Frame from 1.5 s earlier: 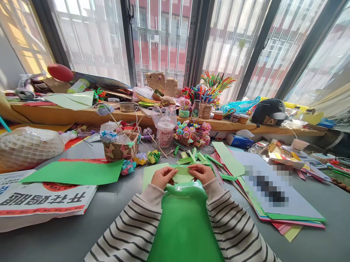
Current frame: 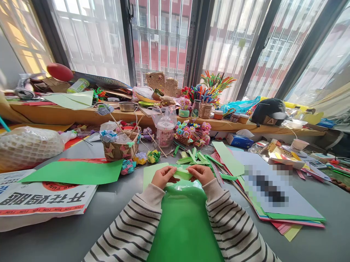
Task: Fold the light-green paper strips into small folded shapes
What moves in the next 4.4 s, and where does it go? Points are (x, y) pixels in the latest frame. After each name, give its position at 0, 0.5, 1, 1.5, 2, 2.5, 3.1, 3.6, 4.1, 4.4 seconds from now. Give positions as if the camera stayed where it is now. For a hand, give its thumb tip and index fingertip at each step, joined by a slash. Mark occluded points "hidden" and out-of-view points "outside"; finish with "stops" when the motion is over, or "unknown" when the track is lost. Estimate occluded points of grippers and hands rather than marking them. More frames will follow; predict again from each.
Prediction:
right hand: (188, 169)/(186, 170) (187, 171)/(186, 173) (185, 174)/(185, 175) (186, 172)/(186, 175) (184, 174)/(184, 176) (185, 173)/(185, 176) (184, 174)/(183, 176) (195, 165)/(194, 168) (187, 172)/(187, 174) (186, 171)/(188, 174)

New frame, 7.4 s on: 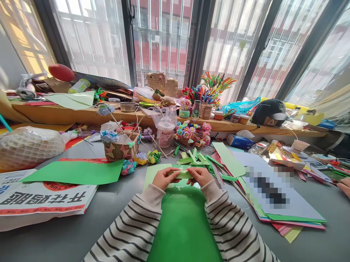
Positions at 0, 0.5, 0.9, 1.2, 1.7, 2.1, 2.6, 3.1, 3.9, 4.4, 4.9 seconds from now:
right hand: (187, 169)/(183, 173) (186, 174)/(183, 173) stops

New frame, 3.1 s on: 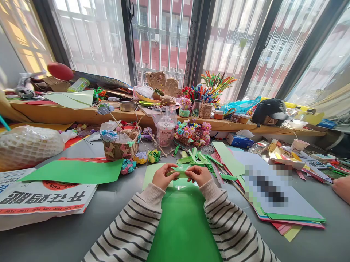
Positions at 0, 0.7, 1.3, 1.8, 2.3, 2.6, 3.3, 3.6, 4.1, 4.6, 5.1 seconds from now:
left hand: (181, 174)/(177, 168) (183, 175)/(179, 169) (182, 175)/(178, 169) (181, 174)/(177, 169) (182, 174)/(177, 169) (179, 170)/(173, 166) (180, 172)/(175, 167) (179, 169)/(176, 167) (178, 170)/(171, 165) (177, 169)/(171, 164) (184, 177)/(178, 168)
right hand: (184, 172)/(187, 174) (184, 172)/(185, 177) (184, 173)/(185, 176) (184, 172)/(185, 176) (182, 174)/(184, 176) (185, 171)/(186, 175) (183, 173)/(183, 176) (184, 173)/(184, 176) (186, 171)/(185, 173) (193, 164)/(191, 163) (185, 170)/(188, 175)

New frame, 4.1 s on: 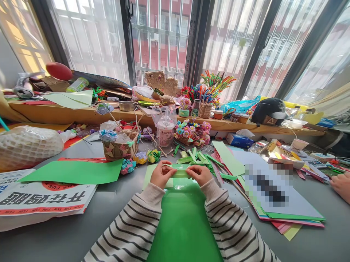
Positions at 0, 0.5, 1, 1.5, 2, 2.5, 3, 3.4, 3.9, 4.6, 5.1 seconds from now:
light-green folded paper strip: (181, 173) (183, 170) (185, 173) (179, 170) (177, 169) (176, 171) (176, 171) (176, 173) (179, 177) (181, 180) (182, 182)
left hand: (178, 170)/(171, 165) (177, 169)/(171, 164) (184, 177)/(178, 167) (181, 173)/(173, 162) (181, 173)/(172, 163) (181, 173)/(173, 164) (181, 172)/(173, 164) (180, 171)/(172, 162) (178, 170)/(171, 163) (176, 167)/(170, 162) (176, 168)/(170, 163)
right hand: (186, 170)/(185, 173) (193, 164)/(191, 163) (185, 170)/(188, 175) (183, 172)/(184, 175) (180, 176)/(181, 181) stops

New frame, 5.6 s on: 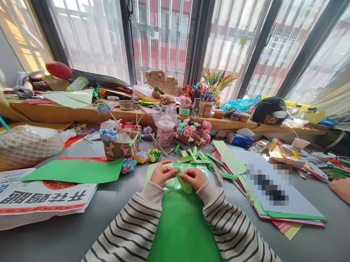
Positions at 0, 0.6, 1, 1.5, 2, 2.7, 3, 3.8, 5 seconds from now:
light-green folded paper strip: (183, 180) (183, 181) (184, 184) (183, 184) (183, 185) (183, 185) (182, 185) (181, 186) (181, 190)
left hand: (179, 170)/(172, 163) (178, 169)/(172, 163) (181, 174)/(176, 164) (185, 178)/(181, 168) (183, 174)/(180, 167) (183, 177)/(181, 167) (179, 178)/(180, 167) (183, 171)/(181, 175) (186, 176)/(183, 180)
right hand: (179, 176)/(182, 179) (180, 176)/(181, 180) (183, 170)/(184, 177) (184, 169)/(186, 173) (184, 170)/(185, 173) (184, 170)/(185, 174) stops

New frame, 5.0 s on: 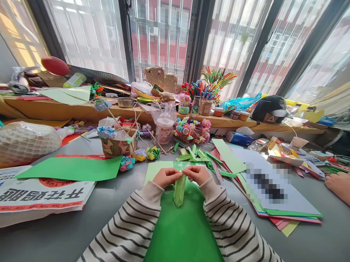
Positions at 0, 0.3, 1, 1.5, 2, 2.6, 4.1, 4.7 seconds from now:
light-green folded paper strip: (180, 188) (180, 188) (179, 190) (178, 193) (178, 194) (178, 193) (180, 179) (180, 180)
left hand: (185, 174)/(182, 178) (184, 174)/(182, 178) (184, 176)/(181, 179) (185, 179)/(182, 182) (184, 180)/(182, 183) (185, 179)/(181, 183) (179, 168)/(179, 169) (179, 166)/(179, 169)
right hand: (183, 171)/(184, 174) (183, 171)/(184, 174) (184, 167)/(183, 174) (183, 171)/(187, 180) (181, 174)/(187, 181) (183, 170)/(187, 176) (182, 170)/(184, 174) (181, 171)/(184, 173)

